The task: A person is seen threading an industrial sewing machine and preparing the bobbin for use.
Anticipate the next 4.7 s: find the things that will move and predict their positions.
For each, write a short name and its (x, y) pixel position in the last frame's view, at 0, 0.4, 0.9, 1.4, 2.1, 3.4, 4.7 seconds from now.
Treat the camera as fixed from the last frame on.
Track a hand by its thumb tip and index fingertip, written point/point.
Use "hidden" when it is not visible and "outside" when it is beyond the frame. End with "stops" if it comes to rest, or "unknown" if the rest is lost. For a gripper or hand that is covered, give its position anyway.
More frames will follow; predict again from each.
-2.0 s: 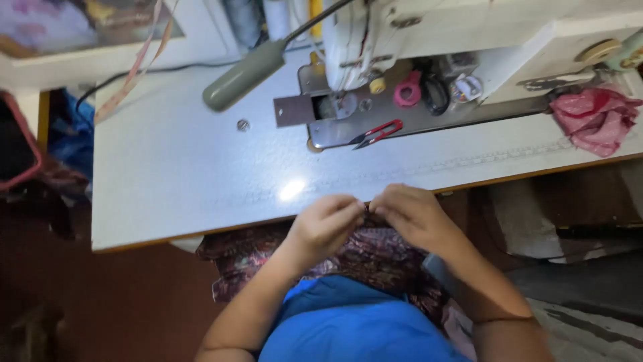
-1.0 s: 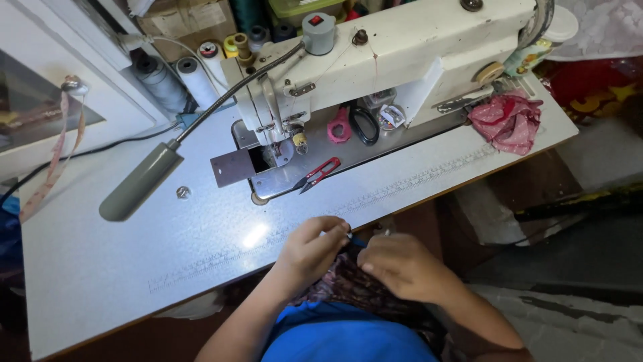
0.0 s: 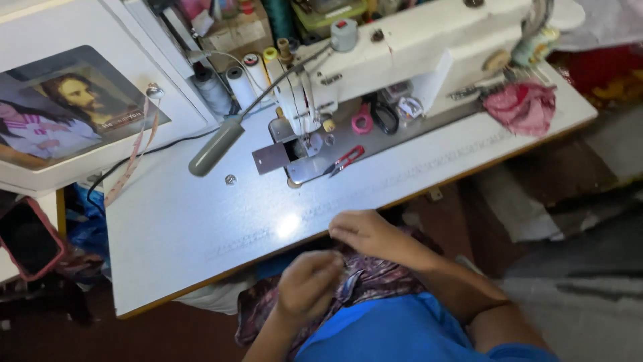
small metal bobbin: (339, 232) (322, 251) (296, 277) (369, 265) (381, 275) hidden (366, 254)
left hand: (342, 275)/(340, 261) (321, 310)/(327, 298) (304, 284)/(294, 278) (368, 278)/(370, 270) (380, 284)/(378, 275) (364, 286)/(358, 274) (372, 268)/(364, 258)
right hand: (331, 231)/(332, 237) (327, 265)/(327, 264) (346, 306)/(334, 309) (365, 246)/(361, 248) (367, 241)/(368, 246) (368, 277)/(372, 277) (409, 268)/(398, 265)

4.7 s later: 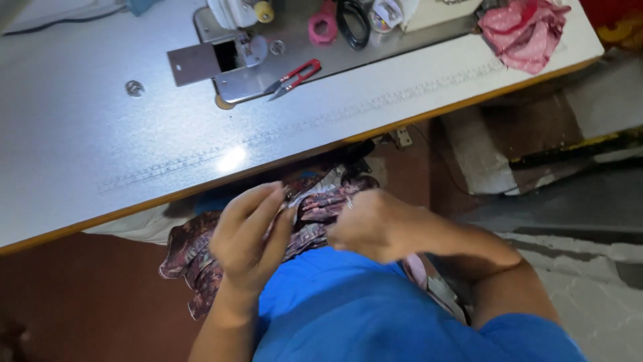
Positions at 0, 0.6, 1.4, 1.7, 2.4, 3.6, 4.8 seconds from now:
small metal bobbin: (286, 192) (318, 219) (329, 220) (334, 222) (294, 200) hidden hidden
left hand: (294, 210)/(282, 197) (320, 227)/(318, 216) (330, 228)/(326, 219) (332, 229)/(331, 219) (292, 209)/(290, 196) (315, 217)/(314, 210) (313, 223)/(312, 213)
right hand: (346, 213)/(333, 208) (326, 229)/(326, 230) (323, 191)/(324, 197) (320, 190)/(323, 196) (319, 229)/(325, 233) (323, 194)/(326, 203) (319, 187)/(320, 192)

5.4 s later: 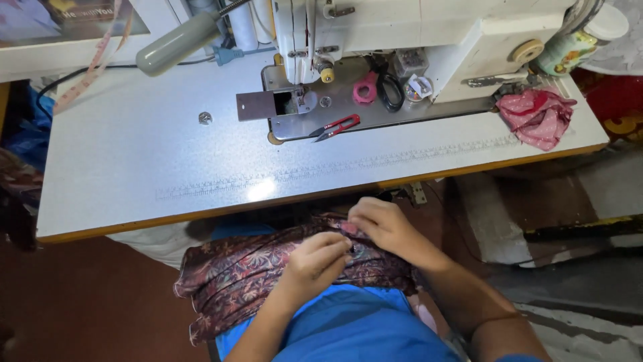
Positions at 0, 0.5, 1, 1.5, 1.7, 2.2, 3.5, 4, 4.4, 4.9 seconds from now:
small metal bobbin: (351, 248) (331, 231) (331, 228) (348, 234) (335, 223) (346, 239) hidden (286, 228) (346, 230) (350, 241)
left hand: (349, 256)/(349, 247) (332, 236)/(333, 228) (329, 239)/(327, 225) (349, 239)/(348, 232) (334, 227)/(333, 220) (347, 244)/(346, 234) (74, 313)/(84, 278) (288, 235)/(278, 222) (344, 234)/(336, 216) (349, 244)/(343, 223)
right hand: (351, 218)/(352, 227) (345, 252)/(345, 256) (343, 262)/(345, 263) (344, 216)/(344, 224) (345, 248)/(353, 254) (346, 234)/(343, 231) unknown

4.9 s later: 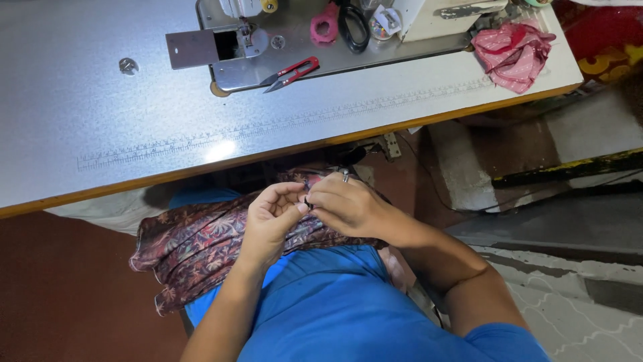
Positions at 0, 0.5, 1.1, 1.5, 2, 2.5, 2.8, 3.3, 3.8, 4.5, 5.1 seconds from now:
small metal bobbin: (307, 203) (317, 198) (337, 241) (342, 202) (343, 253) (332, 196) (343, 201) (330, 200) (339, 180) (316, 202) (282, 190)
left hand: (308, 206)/(301, 183) (313, 225)/(318, 225) (320, 222)/(322, 224) (334, 234)/(334, 235) (323, 226)/(324, 230) (339, 233)/(337, 236) (327, 225)/(330, 228) (313, 224)/(314, 231) (303, 224)/(304, 228) (319, 210)/(317, 195) (283, 195)/(277, 181)
right hand: (313, 210)/(308, 201) (322, 205)/(318, 196) (337, 253)/(333, 234) (343, 210)/(339, 195) (343, 260)/(338, 246) (331, 203)/(332, 188) (342, 209)/(338, 192) (331, 205)/(327, 196) (348, 178)/(343, 170) (320, 203)/(320, 188) (315, 199)/(309, 194)

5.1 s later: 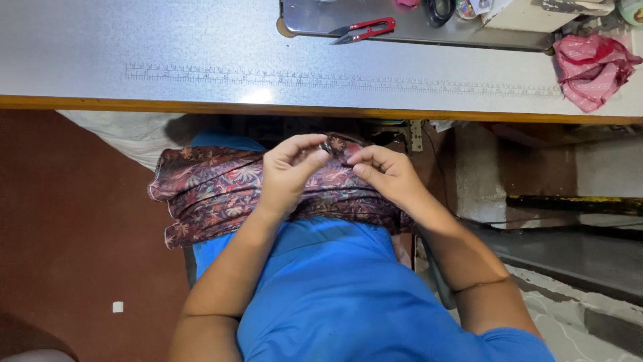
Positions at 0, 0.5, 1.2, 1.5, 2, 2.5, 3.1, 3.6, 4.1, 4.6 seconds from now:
small metal bobbin: (327, 147) (272, 130) (143, 114) outside (180, 56) (234, 42) (235, 45) (233, 41) (234, 39) (230, 35)
red thread snips: (365, 30) (365, 30) (365, 30) (365, 30) (365, 30) (407, 43) hidden hidden hidden hidden
left hand: (326, 152)/(323, 136) (261, 129)/(268, 120) (132, 122)/(131, 104) outside (180, 63)/(171, 45) (226, 51)/(234, 31) (228, 51)/(235, 31) (228, 49)/(232, 28) (228, 45)/(234, 32) (226, 41)/(230, 29)
right hand: (356, 165)/(350, 158) (382, 139)/(378, 139) (356, 200)/(350, 201) (348, 218)/(352, 219) (391, 70)/(360, 25) (410, 49)/(408, 58) (588, 50)/(578, 41) (570, 50)/(558, 52) (491, 48)/(484, 49) (395, 32)/(383, 33)

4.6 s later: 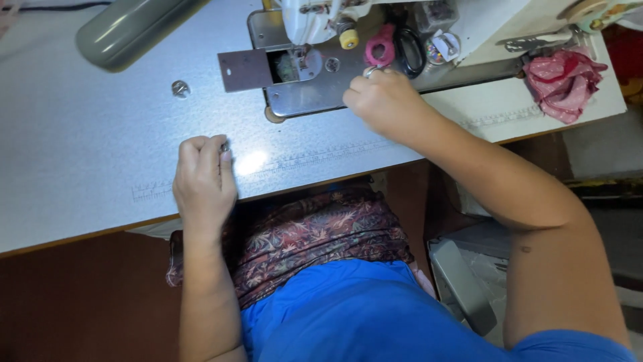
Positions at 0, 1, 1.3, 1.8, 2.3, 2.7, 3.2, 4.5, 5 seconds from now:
red thread snips: hidden (323, 96) (330, 89) (348, 74) (328, 64) stops
left hand: (222, 154)/(223, 141) (221, 155)/(220, 141) (222, 157)/(220, 142) (222, 158)/(220, 143) (221, 159)/(220, 144) (220, 153)/(219, 143) (221, 150)/(220, 140) (217, 153)/(212, 139) (157, 180)/(167, 207)
right hand: (376, 100)/(366, 105) (325, 99)/(324, 96) (336, 89)/(330, 89) (318, 103)/(319, 93) (320, 96)/(321, 104) (321, 109)/(323, 117) (286, 121)/(288, 128) (582, 82)/(589, 66) (503, 196)/(486, 181)

